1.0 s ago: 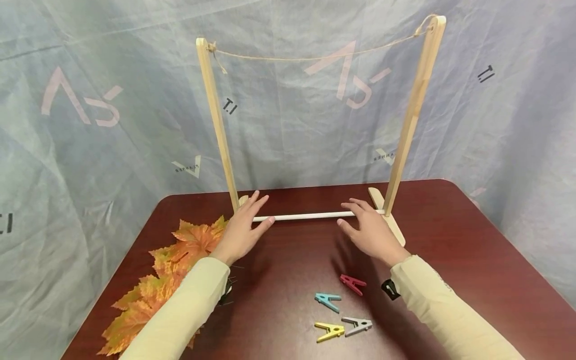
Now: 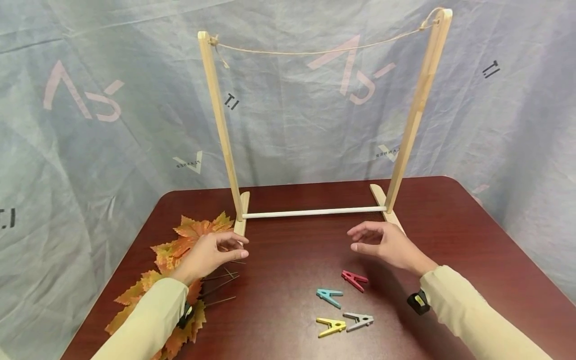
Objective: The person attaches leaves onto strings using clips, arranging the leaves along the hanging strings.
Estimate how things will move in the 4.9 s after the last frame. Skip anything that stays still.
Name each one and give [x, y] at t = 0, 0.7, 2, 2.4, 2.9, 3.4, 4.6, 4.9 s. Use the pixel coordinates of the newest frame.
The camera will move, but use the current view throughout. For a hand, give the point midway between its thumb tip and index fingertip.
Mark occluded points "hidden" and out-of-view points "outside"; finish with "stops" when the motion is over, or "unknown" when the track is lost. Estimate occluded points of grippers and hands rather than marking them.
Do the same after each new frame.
gray clothespin: [358, 321] [358, 321] [353, 321] [353, 321] [352, 321] [348, 312] [339, 269] [339, 254]
orange maple leaf: [180, 326] [180, 326] [138, 310] [137, 309] [138, 309] [135, 312] [188, 315] [202, 302]
left hand: [248, 248] [242, 280] [228, 302] [228, 301] [228, 299] [229, 298] [240, 264] [247, 244]
right hand: [351, 243] [352, 284] [357, 323] [359, 327] [358, 327] [353, 317] [339, 271] [339, 258]

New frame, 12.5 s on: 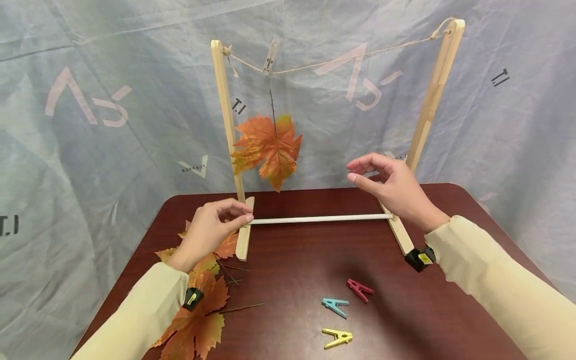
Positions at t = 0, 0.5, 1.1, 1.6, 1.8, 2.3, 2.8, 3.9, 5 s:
yellow clothespin: [338, 338] [338, 338] [338, 338] [338, 338] [338, 338] [338, 338] [336, 336] [336, 326] [336, 290]
orange maple leaf: [195, 322] [195, 322] [195, 322] [195, 322] [195, 322] [195, 322] [177, 300] [179, 298] [216, 316]
left hand: [253, 216] [253, 249] [261, 279] [261, 289] [261, 294] [259, 305] [256, 308] [255, 303] [253, 285]
right hand: [348, 174] [351, 218] [342, 266] [339, 289] [337, 304] [332, 327] [328, 338] [327, 334] [332, 289]

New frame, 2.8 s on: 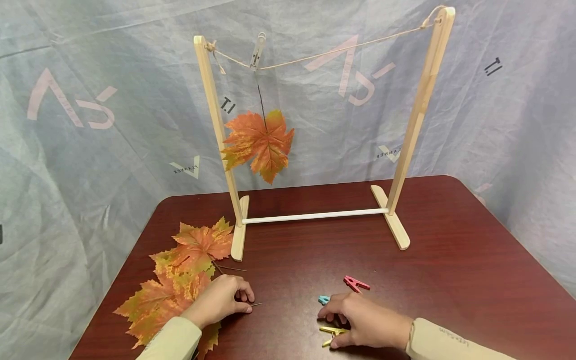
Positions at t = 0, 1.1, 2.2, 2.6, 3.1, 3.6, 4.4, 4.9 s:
yellow clothespin: [333, 335] [333, 325] [332, 289] [330, 278] [332, 262] [339, 233] [353, 181] [355, 137]
orange maple leaf: [162, 308] [164, 306] [201, 324] [199, 321] [208, 318] [236, 295] [290, 242] [299, 211]
left hand: [252, 309] [252, 304] [248, 286] [248, 274] [250, 247] [261, 225] [287, 185] [300, 151]
right hand: [325, 337] [325, 333] [328, 288] [328, 278] [333, 259] [341, 231] [357, 177] [359, 132]

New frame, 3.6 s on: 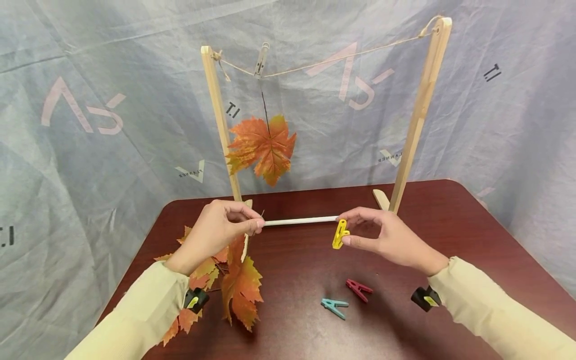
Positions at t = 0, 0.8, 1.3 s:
yellow clothespin: [340, 234] [353, 183] [355, 141]
orange maple leaf: [241, 285] [293, 240] [299, 212]
left hand: [264, 226] [289, 187] [302, 154]
right hand: [342, 232] [357, 180] [359, 136]

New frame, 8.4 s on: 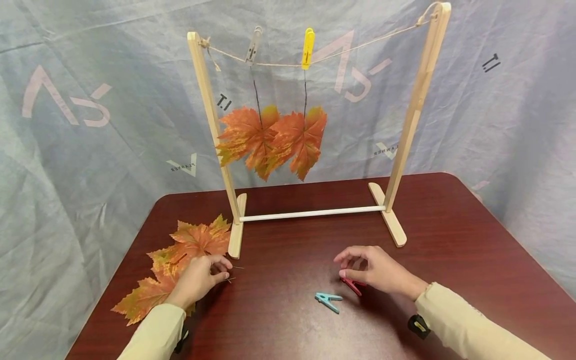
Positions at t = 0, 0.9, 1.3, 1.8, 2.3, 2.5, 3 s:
teal clothespin: [328, 300] [328, 300] [327, 301] [328, 300] [328, 300] [328, 299] [323, 287]
left hand: [229, 273] [223, 277] [223, 279] [224, 277] [225, 271] [225, 268] [218, 252]
right hand: [339, 270] [333, 294] [329, 302] [330, 307] [334, 310] [334, 307] [329, 293]

